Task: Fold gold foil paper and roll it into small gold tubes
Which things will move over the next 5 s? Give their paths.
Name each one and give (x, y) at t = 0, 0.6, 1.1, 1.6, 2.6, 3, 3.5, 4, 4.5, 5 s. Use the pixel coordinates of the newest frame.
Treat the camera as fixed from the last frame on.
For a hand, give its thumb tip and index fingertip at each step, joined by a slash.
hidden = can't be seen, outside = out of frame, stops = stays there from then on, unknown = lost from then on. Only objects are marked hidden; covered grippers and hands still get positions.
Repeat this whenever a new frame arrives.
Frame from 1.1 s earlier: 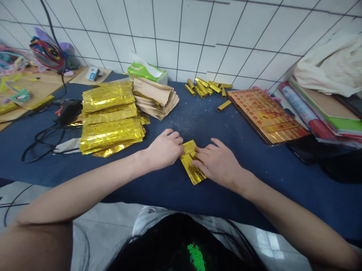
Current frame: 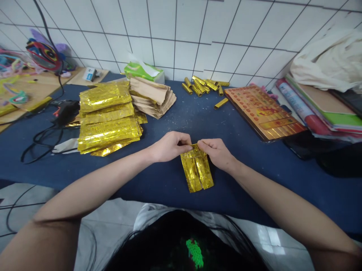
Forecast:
folded gold foil sheet: (197, 167) (195, 165) (192, 160) (188, 154) (190, 153) (190, 153) (186, 151) (185, 151) (185, 145) (186, 145)
left hand: (193, 148)/(188, 152) (190, 145)/(187, 148) (186, 139)/(184, 143) (181, 135)/(182, 136) (180, 148)/(187, 143) (185, 163)/(192, 145) (180, 165)/(190, 147) unknown
right hand: (196, 143)/(205, 154) (198, 138)/(203, 151) (196, 136)/(205, 150) (195, 139)/(200, 149) (193, 148)/(189, 139) (189, 164)/(189, 138) (202, 158)/(190, 146) (196, 160)/(190, 160) (192, 152)/(195, 158) (194, 151)/(199, 158)

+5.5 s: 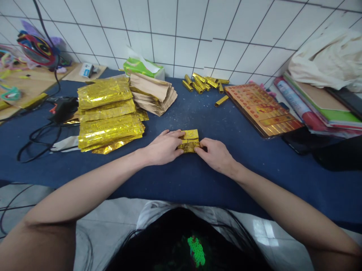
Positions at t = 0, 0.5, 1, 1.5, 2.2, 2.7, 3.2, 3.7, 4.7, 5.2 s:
left hand: (182, 151)/(181, 150) (183, 150)/(182, 146) (185, 152)/(192, 141) (185, 151)/(194, 143) (188, 161)/(193, 147) (188, 146)/(186, 147) (188, 149)/(196, 146) (187, 150)/(195, 147) (187, 150)/(193, 147) (192, 166)/(197, 146)
right hand: (197, 147)/(202, 153) (197, 146)/(202, 153) (197, 144)/(200, 151) (198, 143)/(200, 149) (198, 139)/(203, 143) (196, 137)/(200, 139) (200, 136)/(201, 135) (197, 155)/(201, 150) (196, 175)/(196, 151) (196, 162)/(195, 141)

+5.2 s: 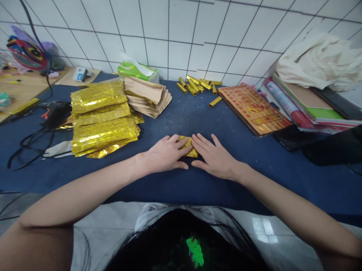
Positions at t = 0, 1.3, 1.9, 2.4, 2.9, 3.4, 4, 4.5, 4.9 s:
folded gold foil sheet: (188, 146) (177, 142) (177, 142) (177, 142) (177, 143) (178, 142) (181, 144) (181, 145) (181, 147)
left hand: (188, 166)/(193, 146) (186, 187)/(185, 149) (184, 190)/(188, 152) (185, 190)/(189, 152) (184, 192)/(188, 153) (185, 193)/(187, 154) (185, 179)/(187, 154) (181, 170)/(187, 152) (178, 142)/(175, 142)
right hand: (192, 163)/(190, 142) (182, 162)/(181, 137) (189, 168)/(184, 144) (188, 161)/(183, 138) (179, 157)/(173, 136) unknown

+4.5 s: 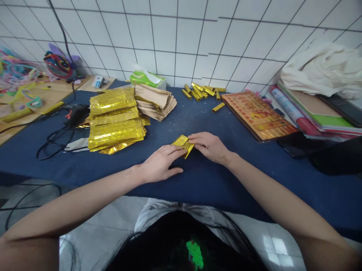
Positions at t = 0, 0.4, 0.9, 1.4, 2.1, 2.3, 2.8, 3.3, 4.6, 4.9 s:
left hand: (182, 169)/(189, 153) (180, 144)/(177, 143) (179, 134)/(182, 130) (188, 162)/(188, 136) (189, 158)/(190, 136) (189, 158)/(190, 135) (188, 160)/(188, 135) (183, 171)/(183, 151) (184, 167)/(184, 141) unknown
right hand: (194, 144)/(187, 144) (189, 140)/(189, 140) (179, 162)/(181, 141) (180, 172)/(183, 145) (179, 182)/(183, 155) (184, 176)/(185, 151) (185, 168)/(185, 147) (190, 150)/(186, 139) (190, 150)/(188, 133) (190, 151)/(186, 137)

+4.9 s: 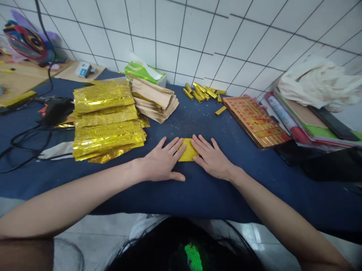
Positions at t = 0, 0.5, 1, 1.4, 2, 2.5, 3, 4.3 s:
folded gold foil sheet: (187, 150) (188, 150) (193, 158) (191, 156) (191, 154) (189, 146) (188, 147) (186, 150)
right hand: (193, 158)/(189, 142) (194, 157)/(189, 141) (205, 144)/(200, 130) (191, 161)/(187, 141) (202, 149)/(201, 151) (201, 153)/(199, 153) (197, 159)/(190, 157) (186, 166)/(181, 143)

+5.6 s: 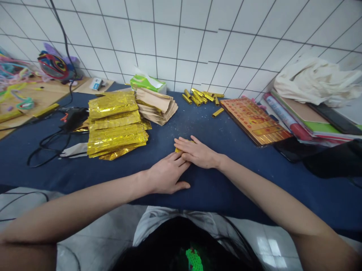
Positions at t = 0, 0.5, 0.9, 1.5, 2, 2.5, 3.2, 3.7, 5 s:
left hand: (189, 186)/(192, 163) (187, 175)/(191, 159) (182, 160)/(186, 157) (182, 155)/(183, 157) (180, 152)/(184, 155) (178, 152)/(179, 153) (182, 151)/(181, 152) (187, 174)/(183, 159) (180, 152)/(180, 153)
right hand: (179, 157)/(171, 147) (195, 156)/(191, 153) (194, 157)/(192, 159) (193, 158)/(193, 159) (194, 152)/(192, 154) (195, 152)/(193, 154) (196, 153)/(193, 155) (192, 164)/(194, 158) (190, 167)/(190, 160)

